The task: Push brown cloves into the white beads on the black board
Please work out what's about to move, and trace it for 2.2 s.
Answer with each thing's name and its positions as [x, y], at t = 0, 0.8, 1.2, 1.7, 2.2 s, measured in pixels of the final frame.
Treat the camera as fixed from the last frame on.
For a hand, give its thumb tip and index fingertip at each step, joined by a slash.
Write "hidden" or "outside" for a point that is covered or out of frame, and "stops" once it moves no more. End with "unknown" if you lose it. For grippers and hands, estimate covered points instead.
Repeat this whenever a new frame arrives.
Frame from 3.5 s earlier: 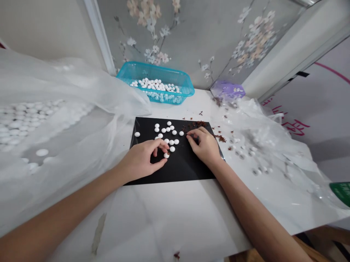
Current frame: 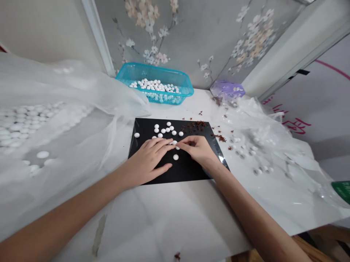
left hand: [170, 164]/[176, 147] [159, 146]/[161, 146] [166, 155]/[168, 153] [166, 155]/[167, 146] [166, 155]/[165, 147]
right hand: [178, 144]/[179, 147] [198, 133]/[196, 134] [185, 138]/[185, 140] [171, 151]/[170, 156] [168, 151]/[168, 155]

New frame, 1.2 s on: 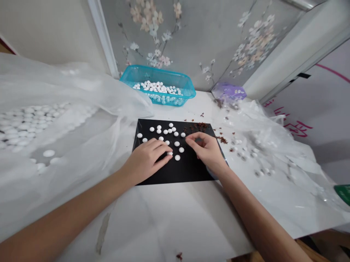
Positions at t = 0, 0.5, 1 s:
left hand: [169, 155]/[170, 153] [168, 155]/[170, 146] [169, 155]/[168, 147]
right hand: [187, 138]/[187, 141] [173, 151]/[173, 156] [170, 152]/[171, 155]

